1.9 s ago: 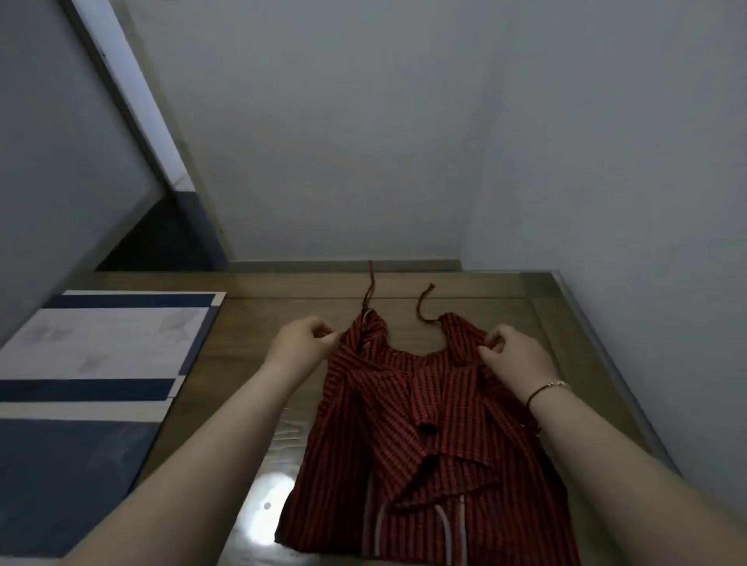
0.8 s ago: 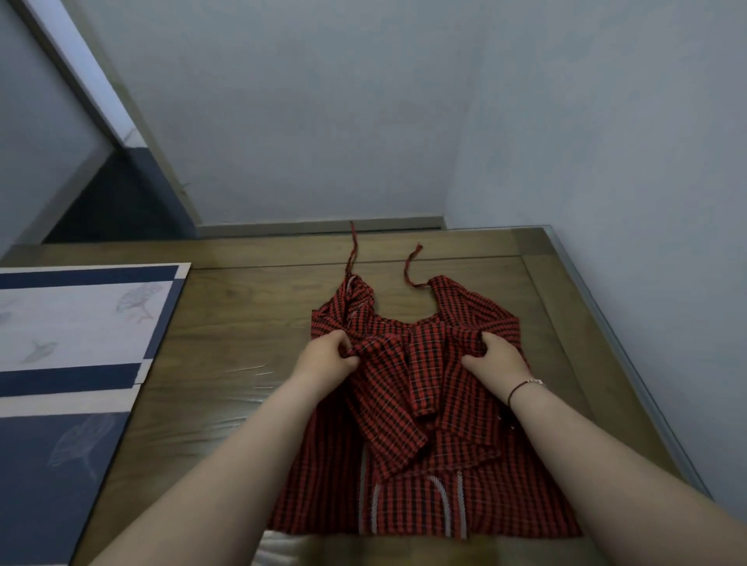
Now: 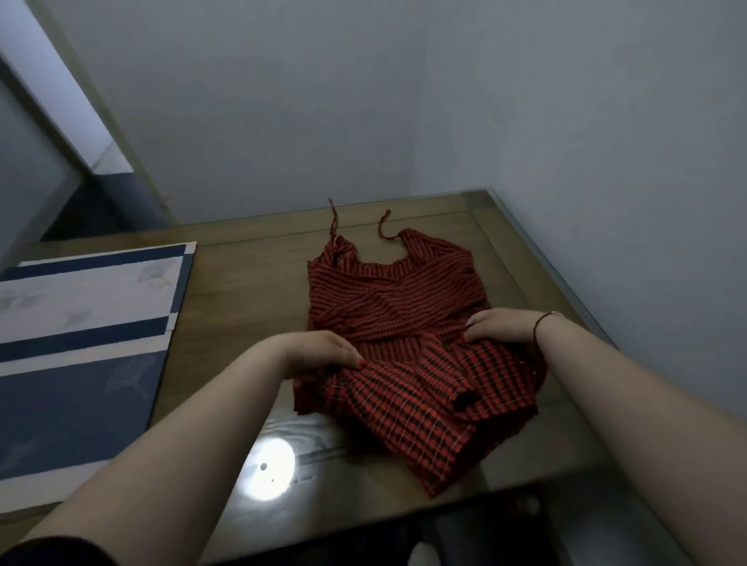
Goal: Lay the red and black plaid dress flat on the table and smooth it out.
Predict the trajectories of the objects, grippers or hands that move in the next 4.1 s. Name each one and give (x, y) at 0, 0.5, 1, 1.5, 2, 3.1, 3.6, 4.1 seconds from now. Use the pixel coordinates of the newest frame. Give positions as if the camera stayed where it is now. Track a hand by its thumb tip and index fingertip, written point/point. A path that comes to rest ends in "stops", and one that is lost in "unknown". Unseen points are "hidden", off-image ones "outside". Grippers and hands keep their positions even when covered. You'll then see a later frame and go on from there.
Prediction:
red and black plaid dress: (409, 356) (404, 406) (398, 386) (398, 386) (397, 357) (433, 317) (483, 322) (448, 332)
left hand: (358, 361)/(361, 368) (357, 481)/(359, 495) (335, 376)/(344, 381) (304, 328)/(310, 327) (321, 313)/(323, 306) (456, 208)/(450, 203) (553, 233)/(559, 229) (415, 303)/(423, 297)
right hand: (463, 336)/(460, 340) (492, 502)/(492, 504) (472, 390)/(468, 397) (430, 331)/(425, 334) (415, 319)/(414, 314) (486, 279)/(492, 274) (566, 315)/(559, 314) (487, 292)/(491, 298)

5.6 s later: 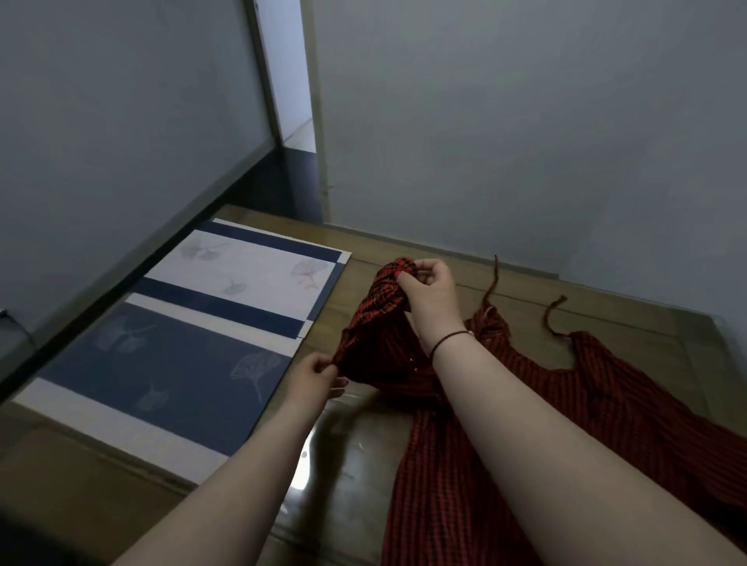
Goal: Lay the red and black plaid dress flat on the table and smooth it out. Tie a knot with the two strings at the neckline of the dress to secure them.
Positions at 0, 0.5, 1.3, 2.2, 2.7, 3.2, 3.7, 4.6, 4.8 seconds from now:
red and black plaid dress: (549, 420) (550, 441) (550, 441) (506, 429) (526, 421) (517, 414) (509, 405) stops
left hand: (334, 369)/(339, 366) (311, 364)/(319, 365) (500, 303)/(515, 305) (498, 290)/(486, 287) (523, 287)/(527, 292) (523, 314)/(530, 316) (526, 314)/(533, 316) (535, 317)/(540, 315) (535, 307)/(537, 309)
right hand: (397, 269)/(407, 266) (372, 303)/(372, 286) (647, 332)/(646, 327) (550, 333)/(558, 332) (590, 306)/(590, 306) (549, 308)/(549, 307) (534, 315)/(535, 312) (545, 312)/(549, 309) (556, 311)/(564, 308)

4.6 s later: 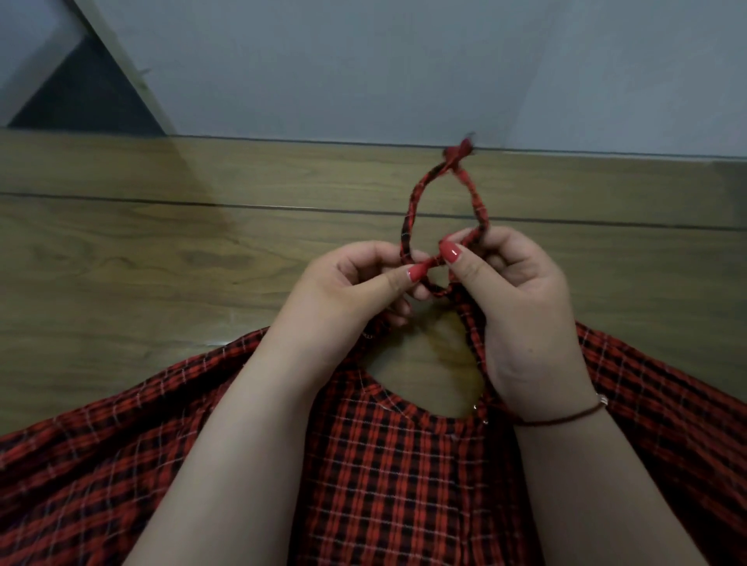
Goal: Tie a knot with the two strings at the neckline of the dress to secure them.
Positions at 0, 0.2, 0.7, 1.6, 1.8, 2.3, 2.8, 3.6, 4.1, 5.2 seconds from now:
red and black plaid dress: (397, 490) (393, 492) (398, 487) (404, 494) (403, 488) (407, 487) (412, 480) (408, 479) (411, 487) (407, 487)
left hand: (418, 269)/(428, 263) (414, 239)/(420, 245) (424, 245)/(414, 238) (431, 262)/(438, 238) (436, 269)/(435, 249) (441, 254)/(432, 244) (421, 243)/(433, 223) (423, 236)/(444, 226) (453, 268)/(462, 271) (434, 246)/(438, 249)
right hand: (443, 249)/(448, 240) (471, 240)/(491, 230) (429, 272)/(429, 271) (431, 273)/(420, 257) (427, 278)/(424, 267) (485, 246)/(479, 226) (494, 239)/(490, 221) (486, 246)/(472, 234) (485, 248)/(476, 245) (456, 252)/(452, 251)

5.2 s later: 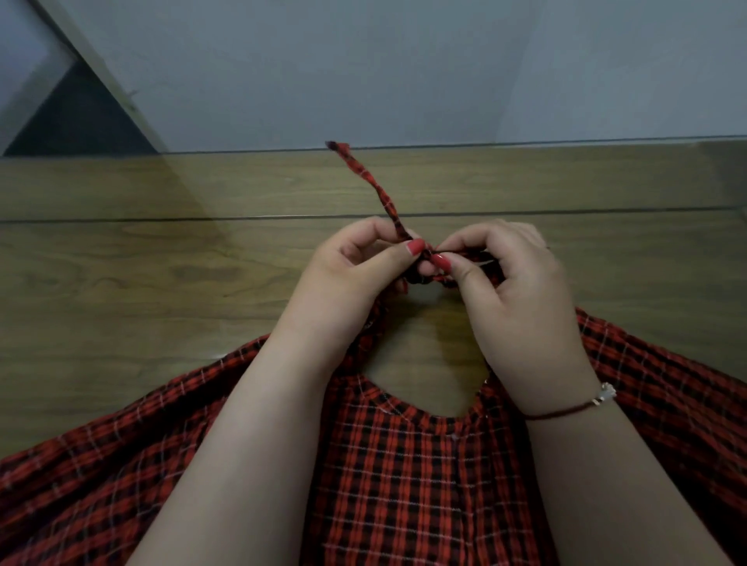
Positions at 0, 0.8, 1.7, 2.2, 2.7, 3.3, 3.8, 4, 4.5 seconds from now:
red and black plaid dress: (409, 490) (407, 477) (416, 475) (430, 472) (419, 465) (423, 474) (424, 474) (418, 477) outside
left hand: (419, 245)/(422, 248) (416, 255)/(402, 241) (421, 265)/(431, 252) (426, 271)/(437, 262) (418, 244)/(428, 233) (420, 253)/(418, 244) (397, 252)/(405, 247) (387, 259)/(404, 247) (405, 259)/(402, 227)
right hand: (442, 250)/(436, 249) (434, 260)/(439, 264) (429, 273)/(434, 266) (467, 258)/(440, 271) (437, 250)/(432, 248) (427, 270)/(428, 261) (446, 267)/(451, 268) (462, 263)/(467, 261) (466, 255)/(463, 251)

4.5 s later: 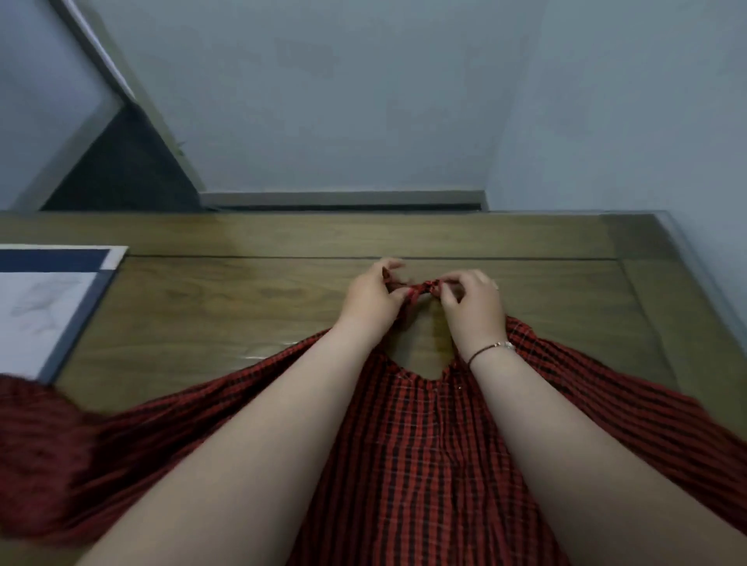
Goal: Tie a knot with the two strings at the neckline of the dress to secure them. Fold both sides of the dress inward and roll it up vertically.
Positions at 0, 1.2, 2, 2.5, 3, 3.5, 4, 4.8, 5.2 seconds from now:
red and black plaid dress: (420, 473) outside outside outside outside outside outside outside outside
left hand: (407, 285)/(406, 266) outside outside outside (511, 432)/(516, 451) outside outside outside (645, 558)/(653, 558)
right hand: (442, 283)/(441, 281) outside/(38, 548) (84, 527)/(107, 499) (83, 527)/(86, 528) outside outside outside outside unknown

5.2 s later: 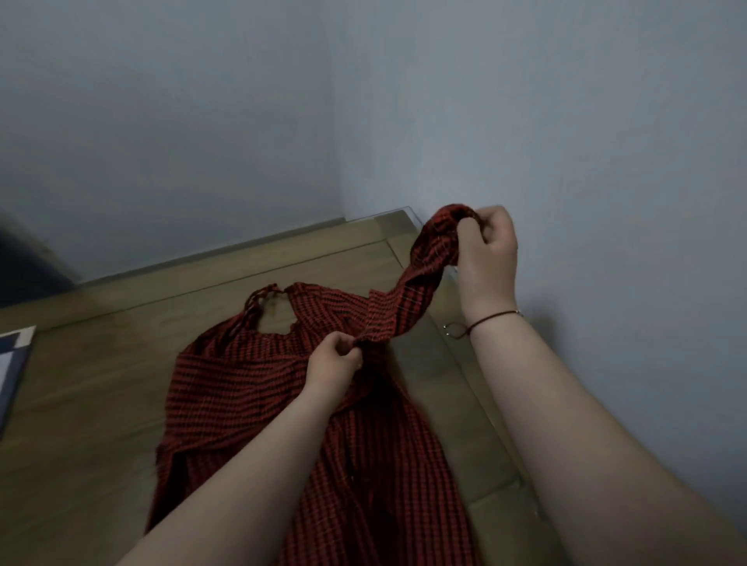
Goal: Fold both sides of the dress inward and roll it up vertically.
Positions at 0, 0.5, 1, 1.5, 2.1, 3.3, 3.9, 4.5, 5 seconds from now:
red and black plaid dress: (333, 432) (290, 463) (266, 475) (284, 441) (301, 471) (362, 452) (353, 497) (378, 447) (378, 447)
left hand: (357, 350)/(358, 348) (248, 419)/(253, 419) (113, 510)/(113, 511) (166, 507)/(160, 510) (196, 467)/(190, 470) outside outside outside (266, 389)/(279, 394)
right hand: (461, 222)/(464, 226) (201, 338)/(193, 334) (166, 395)/(180, 390) (156, 435)/(188, 391) (212, 355)/(221, 341) (319, 541)/(313, 544) outside (471, 533)/(450, 531) (387, 368)/(384, 367)

